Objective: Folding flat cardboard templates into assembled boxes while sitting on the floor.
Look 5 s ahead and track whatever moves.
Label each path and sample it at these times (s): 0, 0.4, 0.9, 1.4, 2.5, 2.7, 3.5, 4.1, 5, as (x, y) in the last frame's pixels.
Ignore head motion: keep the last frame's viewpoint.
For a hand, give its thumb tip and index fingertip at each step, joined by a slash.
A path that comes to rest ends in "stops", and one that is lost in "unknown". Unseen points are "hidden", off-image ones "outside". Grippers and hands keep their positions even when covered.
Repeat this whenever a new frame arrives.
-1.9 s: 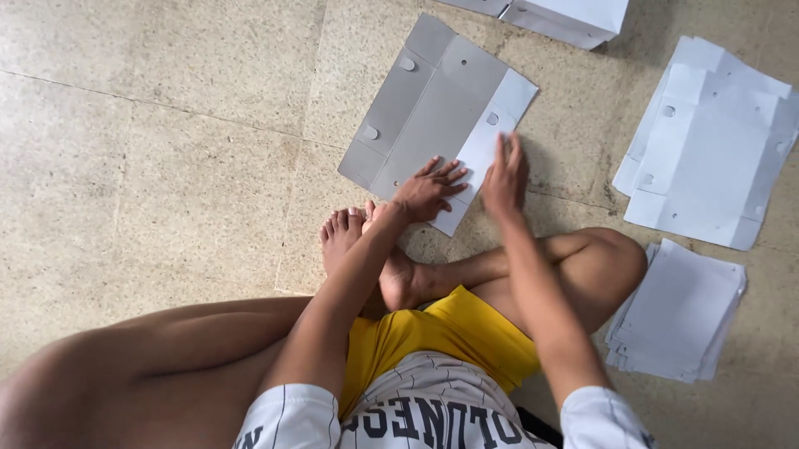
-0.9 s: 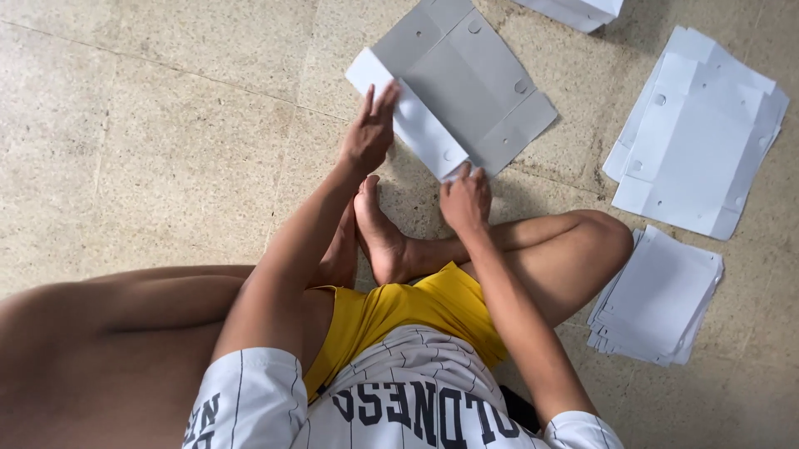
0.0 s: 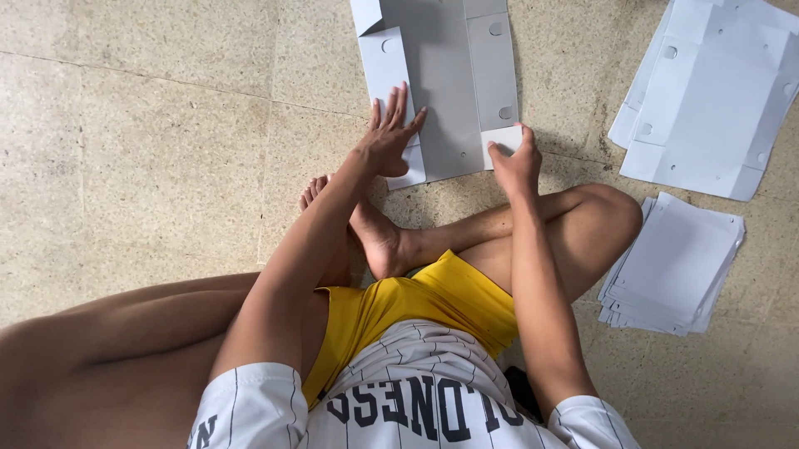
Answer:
white and gray cardboard box template: (439, 85) (426, 77) (430, 78) (417, 90) (415, 86) (416, 88) (418, 87) (420, 87) (414, 85)
left hand: (402, 166)/(424, 109) (429, 160)/(446, 129) (431, 162)/(450, 144) (437, 160)/(433, 135) (443, 162)/(445, 108) (444, 160)/(445, 109) (444, 163)/(446, 112) stops
right hand: (485, 145)/(515, 124) (463, 160)/(467, 134) (463, 155)/(518, 97) (451, 154)/(445, 135) (482, 167)/(480, 165) (478, 146)/(478, 145) (478, 47)/(473, 49) (477, 28)/(505, 1) (449, 14)/(444, 9)

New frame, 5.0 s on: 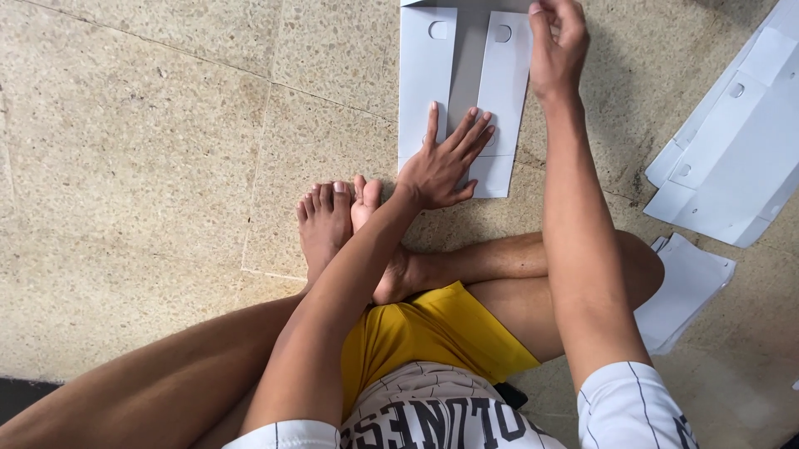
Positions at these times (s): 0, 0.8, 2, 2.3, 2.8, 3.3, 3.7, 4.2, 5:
white and gray cardboard box template: (464, 82) (462, 79) (468, 73) (464, 68) (486, 70) (501, 86) (492, 77) (499, 54) (475, 73)
left hand: (475, 184)/(490, 127) (472, 182)/(488, 126) (444, 154)/(399, 90) (439, 193)/(409, 132) (434, 168)/(430, 140) (428, 143)/(421, 110) (421, 108)/(403, 96) (443, 184)/(468, 137) (400, 162)/(422, 156)
right hand: (534, 10)/(527, 0) outside/(539, 1) (467, 174)/(513, 135) (472, 180)/(502, 153) (501, 173)/(511, 160) (512, 158)/(517, 176) (513, 160)/(542, 143) (483, 154)/(477, 152) (559, 122)/(553, 105)

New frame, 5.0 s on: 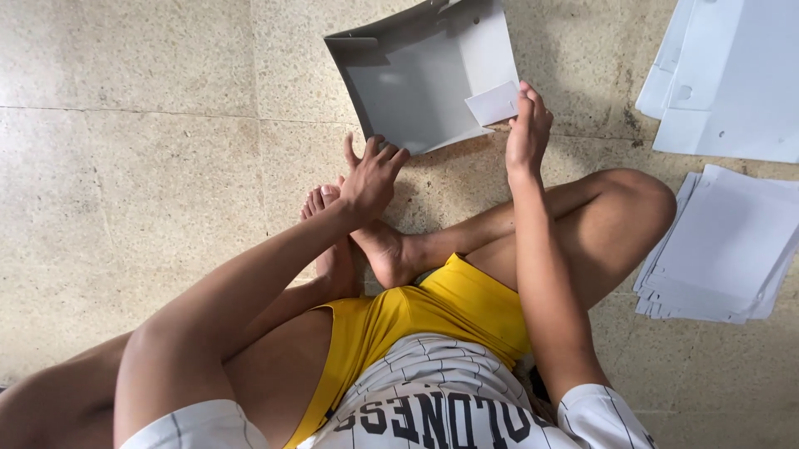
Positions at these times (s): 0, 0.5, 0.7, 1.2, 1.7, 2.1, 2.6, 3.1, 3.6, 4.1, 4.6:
white and gray cardboard box template: (424, 77) (410, 74) (409, 75) (420, 74) (403, 89) (413, 79) (406, 92) (399, 70) (394, 76) (395, 81) (392, 84)
left hand: (384, 171)/(401, 161) (387, 149)/(397, 135) (384, 154)/(399, 149) (393, 160)/(406, 142) (443, 166)/(448, 169) (430, 155)/(430, 166) (451, 200)/(449, 148) (453, 168)/(446, 154) (456, 162)/(447, 152) (458, 159)/(448, 145) (450, 153)/(444, 149)
right hand: (519, 95)/(517, 83) (452, 139)/(479, 86) (472, 139)/(464, 121) (469, 143)/(463, 139) (471, 111)/(499, 72) (492, 104)/(503, 79) (463, 111)/(465, 96) (461, 120)/(455, 125) (454, 129)/(449, 137) (461, 133)/(457, 141) (464, 131)/(456, 140)

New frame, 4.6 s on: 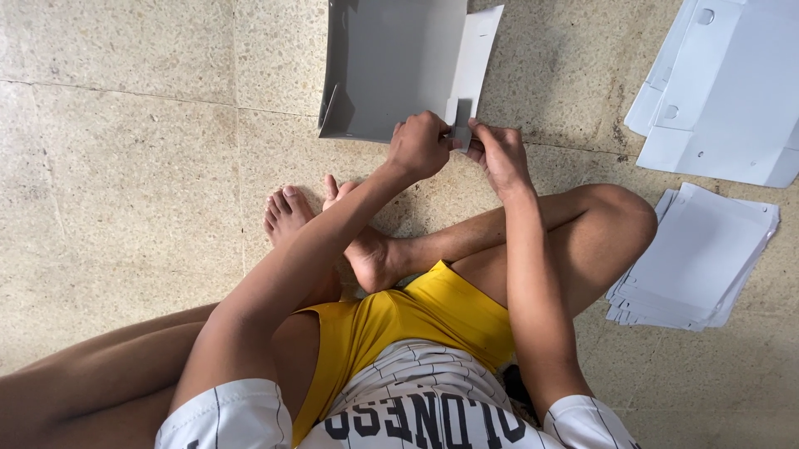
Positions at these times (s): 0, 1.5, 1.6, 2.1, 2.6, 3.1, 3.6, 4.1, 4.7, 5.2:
white and gray cardboard box template: (399, 65) (402, 67) (402, 67) (401, 67) (402, 67) (400, 66) (402, 67) (402, 64) (412, 64) (468, 83)
left hand: (457, 145)/(449, 139) (456, 135)/(453, 143) (458, 136)/(450, 140) (445, 139)/(450, 136) (444, 140)/(450, 135) (443, 140)/(447, 132) (445, 135)/(445, 126) (456, 139)/(452, 141) (460, 150)/(445, 156) (432, 177)/(439, 176)
right hand: (475, 124)/(465, 132) (464, 132)/(461, 143) (465, 132)/(461, 143) (464, 133)/(461, 143) (464, 135)/(462, 139) (456, 135)/(453, 131) (452, 142)/(455, 129) (454, 143)/(458, 132) (469, 133)/(469, 116) (569, 107)/(589, 106)

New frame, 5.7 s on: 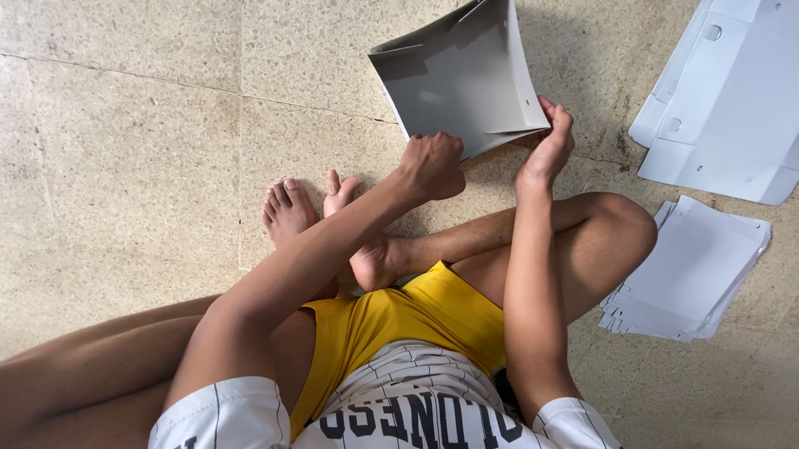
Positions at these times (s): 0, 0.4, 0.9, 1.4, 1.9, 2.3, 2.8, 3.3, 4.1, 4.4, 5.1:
white and gray cardboard box template: (459, 80) (422, 77) (422, 77) (407, 79) (400, 80) (397, 82) (391, 87) (391, 91) (394, 86) (397, 83) (398, 69)
left hand: (442, 175)/(444, 173) (455, 143)/(474, 128) (456, 141)/(478, 134) (460, 133)/(488, 115) (465, 127)/(482, 116) (468, 124)/(483, 112) (469, 122)/(483, 100) (465, 120)/(480, 103) (468, 127)/(486, 114) (468, 124)/(485, 110) (464, 121)/(483, 106)
right hand: (562, 109)/(543, 97) (523, 103)/(504, 95) (508, 114)/(496, 100) (475, 125)/(471, 127) (481, 118)/(475, 128) (484, 115)/(479, 118) (487, 119)/(484, 117) (490, 121)/(483, 119) (487, 121)/(482, 136) (488, 116)/(484, 131) (491, 121)/(491, 92)

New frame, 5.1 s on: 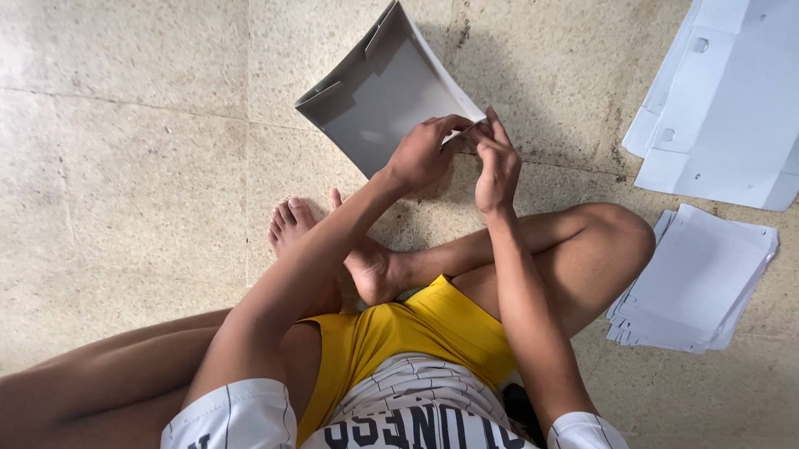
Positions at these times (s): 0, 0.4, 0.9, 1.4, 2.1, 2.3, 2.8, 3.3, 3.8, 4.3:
white and gray cardboard box template: (390, 97) (421, 55) (444, 95) (444, 95) (444, 95) (444, 95) (444, 95) (469, 86) (471, 64) (459, 47)
left hand: (457, 143)/(474, 128) (420, 138)/(440, 128) outside outside outside/(357, 448) (368, 339)/(328, 293) (442, 183)/(467, 135) (425, 137)/(426, 119) (460, 178)/(439, 120) (427, 134)/(417, 139)
right hand: (482, 142)/(481, 115) (549, 142)/(539, 137) (636, 278)/(625, 278) (575, 280)/(575, 288) (576, 286)/(575, 287) (567, 279)/(565, 276) (583, 145)/(614, 117) (501, 144)/(513, 129) (516, 133)/(547, 73) (509, 120)/(507, 119)

